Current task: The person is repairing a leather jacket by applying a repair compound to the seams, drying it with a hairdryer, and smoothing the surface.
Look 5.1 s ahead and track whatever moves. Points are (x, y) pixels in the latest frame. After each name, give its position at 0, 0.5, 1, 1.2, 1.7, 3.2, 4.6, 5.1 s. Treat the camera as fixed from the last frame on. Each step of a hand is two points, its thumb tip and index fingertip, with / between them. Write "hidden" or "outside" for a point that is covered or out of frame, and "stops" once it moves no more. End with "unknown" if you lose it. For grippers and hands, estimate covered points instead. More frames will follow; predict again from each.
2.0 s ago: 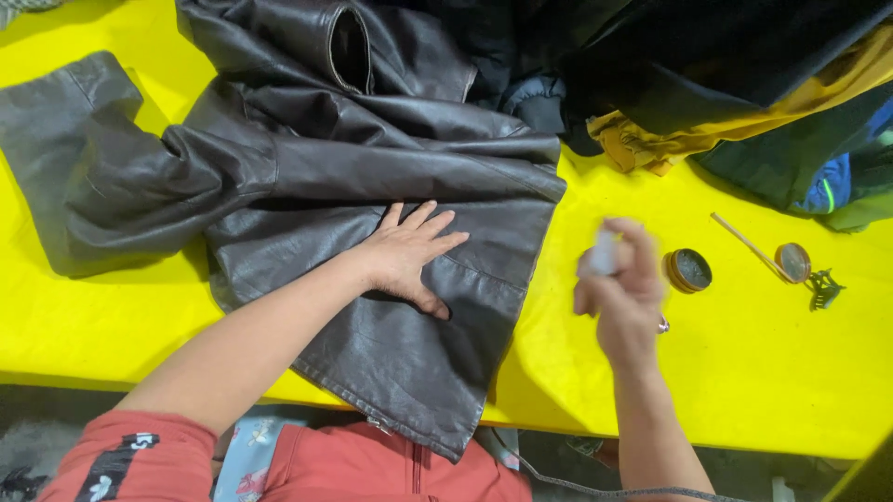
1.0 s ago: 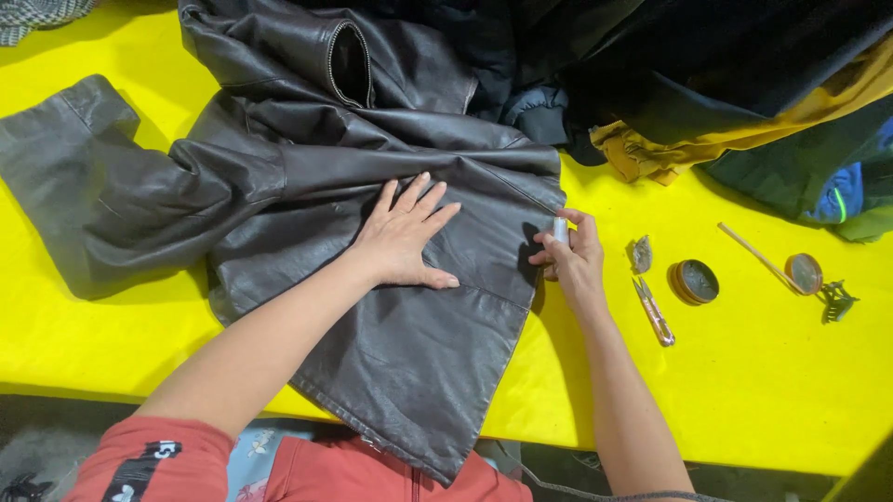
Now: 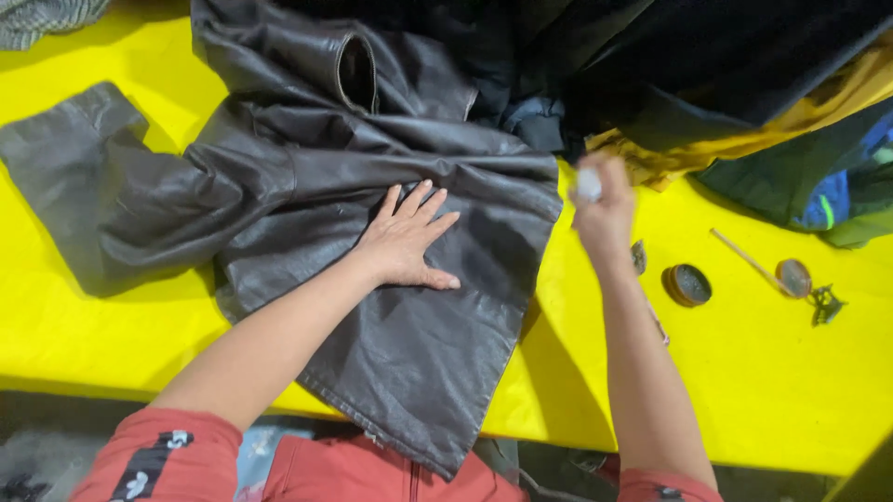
small white spray bottle: (587, 185) (498, 264) (530, 190) (553, 184) (524, 276) (501, 256) (528, 299) (543, 234)
left hand: (460, 286)/(453, 215) (459, 285)/(461, 222) (460, 295)/(460, 227) (460, 296)/(460, 227) (454, 295)/(481, 265) (462, 282)/(471, 234) (439, 376)/(463, 282) (435, 382)/(464, 290)
right hand: (571, 191)/(578, 163) (492, 272)/(491, 242) (520, 196)/(527, 181) (532, 189)/(542, 172) (514, 280)/(516, 255) (489, 264)/(486, 234) (495, 315)/(496, 275) (514, 245)/(524, 228)

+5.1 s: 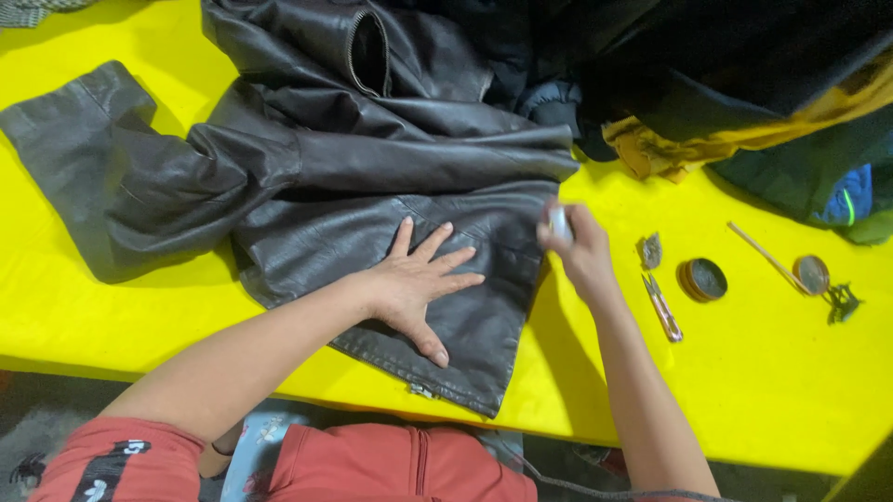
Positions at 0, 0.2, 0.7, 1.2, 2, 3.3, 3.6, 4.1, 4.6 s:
small white spray bottle: (560, 224) (501, 347) (496, 354) (540, 257) (571, 242) (550, 237) (547, 236) (558, 223) (557, 194)
left hand: (448, 372)/(477, 279) (443, 367)/(480, 274) (445, 371)/(478, 279) (427, 391)/(478, 306) (426, 360)/(459, 263) (449, 318)/(458, 248) (439, 323)/(447, 238) (434, 327)/(449, 242) (442, 239)/(450, 196)
right hand: (529, 235)/(539, 218) (490, 361)/(478, 333) (490, 374)/(471, 352) (522, 268)/(519, 247) (550, 249)/(569, 198) (538, 238)/(539, 212) (509, 250)/(533, 215) (529, 232)/(552, 202) (543, 199)/(549, 180)

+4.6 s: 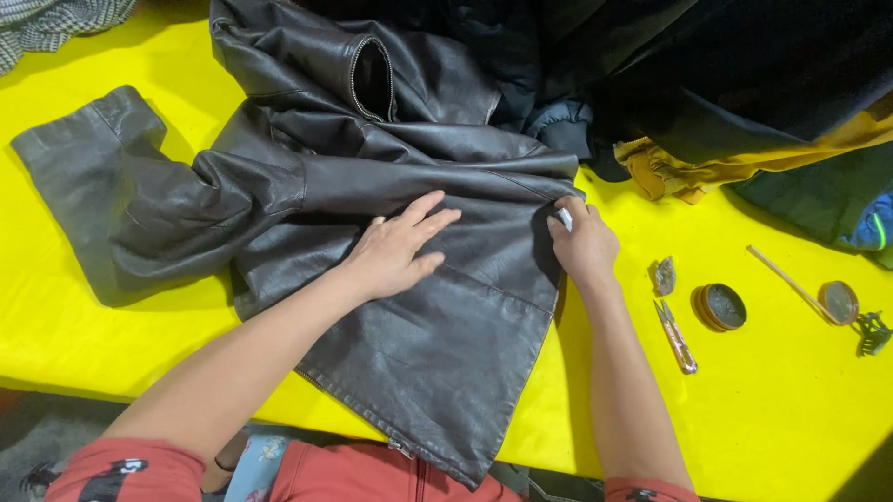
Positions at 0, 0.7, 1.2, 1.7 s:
small white spray bottle: (565, 219) (625, 191) (562, 232) (592, 215)
left hand: (445, 267)/(454, 223) (441, 279)/(450, 226) (452, 298)/(450, 233) (413, 346)/(415, 279)
right hand: (551, 224)/(557, 205) (604, 194)/(619, 162) (547, 239)/(559, 196) (572, 212)/(581, 199)

